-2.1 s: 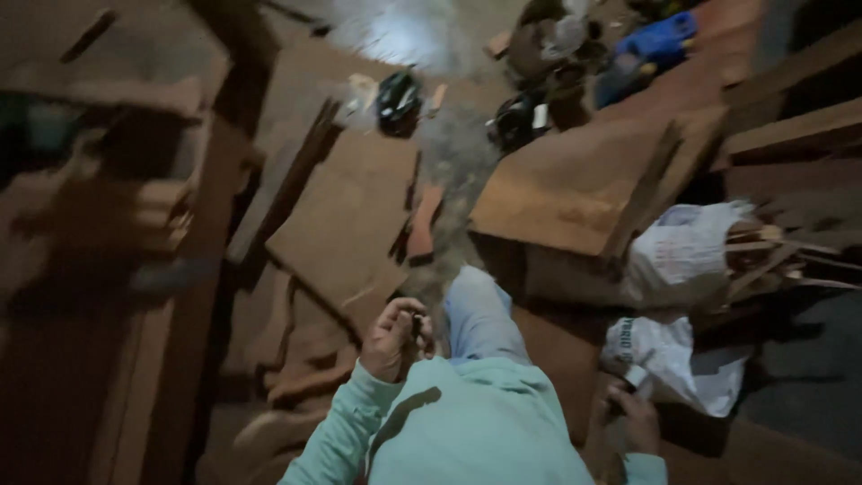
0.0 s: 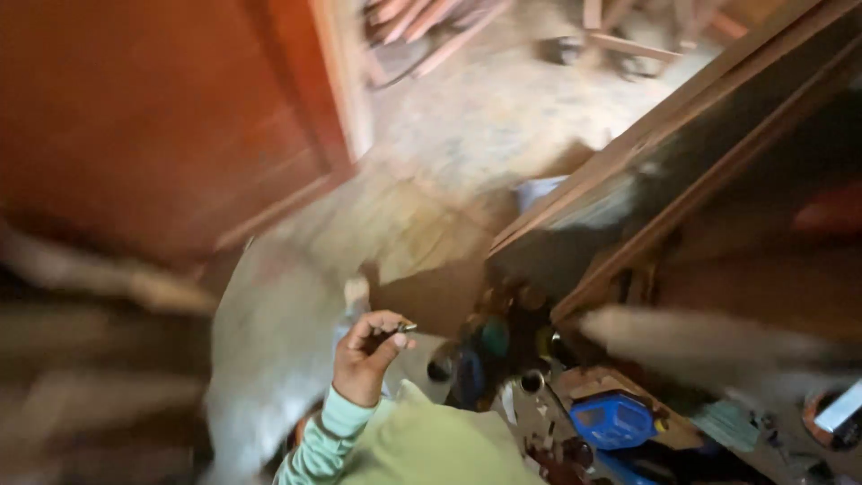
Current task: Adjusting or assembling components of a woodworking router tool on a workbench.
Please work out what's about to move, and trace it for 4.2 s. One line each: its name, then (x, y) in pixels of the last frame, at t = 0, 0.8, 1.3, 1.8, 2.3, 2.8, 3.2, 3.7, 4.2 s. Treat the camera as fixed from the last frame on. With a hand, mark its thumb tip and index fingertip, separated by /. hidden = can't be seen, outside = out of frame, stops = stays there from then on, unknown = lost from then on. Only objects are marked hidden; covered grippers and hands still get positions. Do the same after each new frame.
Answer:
silver metal router edge guide: hidden hidden hidden (797, 10) outside outside outside outside outside
small metal router bit: (405, 327) hidden hidden outside outside outside outside outside outside
left hand: (400, 337)/(398, 321) outside outside outside outside outside outside outside outside

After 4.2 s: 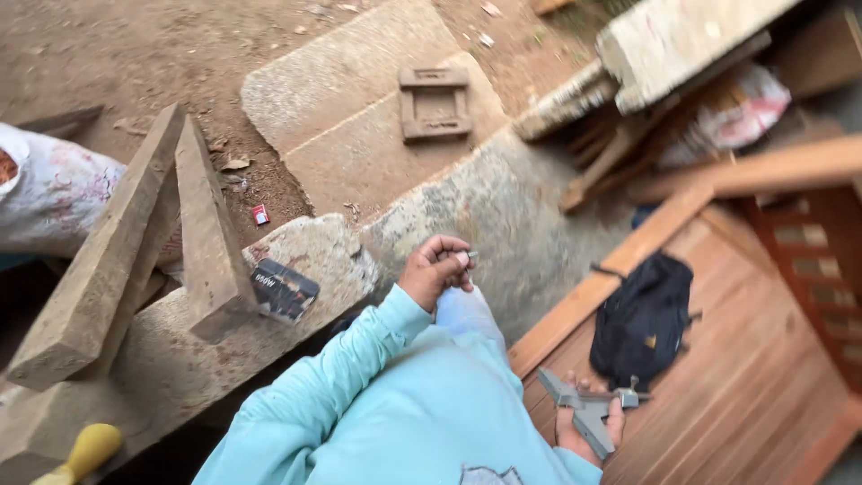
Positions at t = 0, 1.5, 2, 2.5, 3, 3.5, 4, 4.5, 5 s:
silver metal router edge guide: (587, 407) hidden hidden outside outside outside outside outside outside
left hand: (461, 259)/(464, 248) outside outside outside outside outside outside outside outside

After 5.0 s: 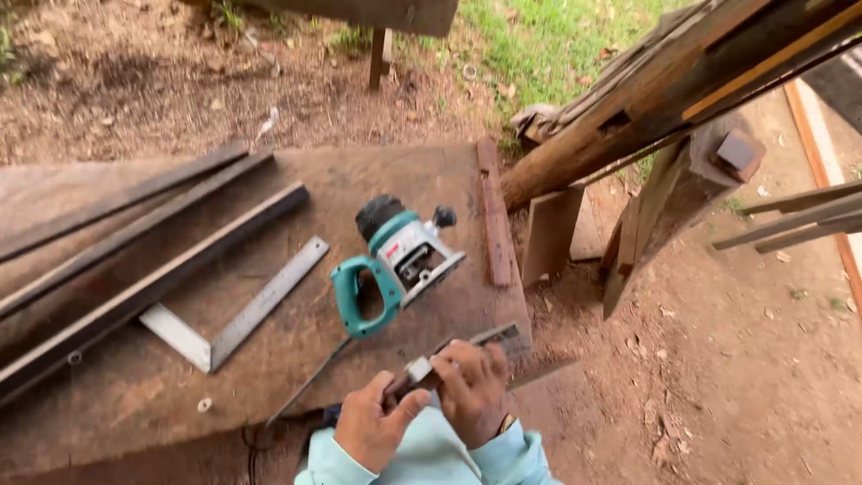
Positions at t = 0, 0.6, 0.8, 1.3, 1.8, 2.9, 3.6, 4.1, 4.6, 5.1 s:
silver metal router edge guide: (438, 364) (446, 289) (447, 274) (446, 259) (449, 265) (467, 343) (461, 324) (450, 301) (455, 296) (464, 300)
left hand: (421, 397)/(399, 396) (419, 316)/(407, 315) (418, 297)/(410, 297) (417, 274)/(408, 280) (438, 289)/(425, 289) (416, 253)/(414, 250) (409, 250)/(409, 239) (401, 262)/(412, 244) (399, 269)/(417, 248) (402, 269)/(421, 250)
right hand: (445, 368)/(440, 354) (444, 308)/(458, 292) (459, 307)/(478, 288) (457, 303)/(471, 281) (440, 296)/(470, 258) (458, 352)/(471, 329) (454, 332)/(466, 309) (443, 313)/(454, 284) (450, 309)/(456, 279) (453, 322)/(460, 285)

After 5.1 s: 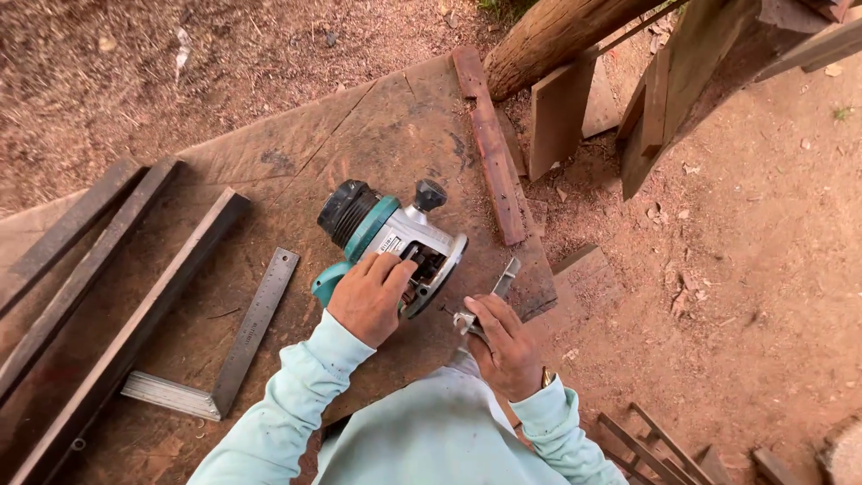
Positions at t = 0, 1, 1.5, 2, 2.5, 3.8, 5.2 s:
silver metal router edge guide: (480, 313) (435, 315) (422, 287) (429, 277) (437, 285) stops
left hand: (395, 291)/(412, 267) (431, 389)/(412, 352) (398, 344)/(381, 307) (413, 318)/(398, 279) (376, 281)/(402, 242) (389, 270)/(406, 245) (387, 277)/(405, 251)
right hand: (470, 337)/(471, 300) (424, 367)/(427, 358) (400, 334)/(414, 313) (416, 313)/(441, 284) stops

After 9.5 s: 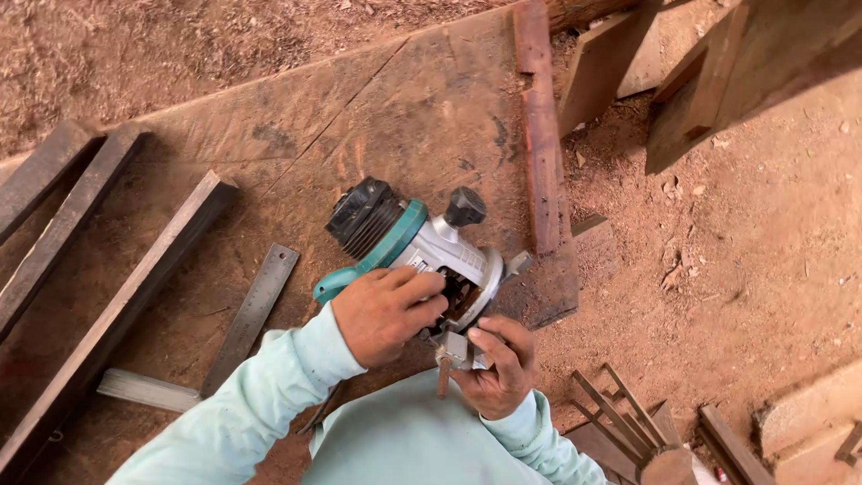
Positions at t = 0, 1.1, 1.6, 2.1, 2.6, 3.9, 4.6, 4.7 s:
silver metal router edge guide: (467, 334) (387, 384) (381, 396) (372, 360) (387, 355) (418, 339) (423, 326) (426, 328)
teal and silver router: (415, 249) (401, 353) (402, 367) (393, 340) (404, 340) (407, 335) (419, 324) (421, 326)
left hand: (410, 328)/(440, 304) (248, 385)/(294, 358) (258, 380)/(305, 343) (285, 338)/(298, 315) (298, 342)/(300, 321) (340, 313)/(343, 304) (393, 315)/(387, 293) (392, 310)/(385, 291)
right hand: (442, 359)/(480, 333) (469, 365)/(449, 319) (400, 467)/(458, 385) (391, 443)/(431, 348) (416, 429)/(450, 310) (429, 407)/(452, 307) (430, 394)/(452, 289) (430, 392)/(452, 288)

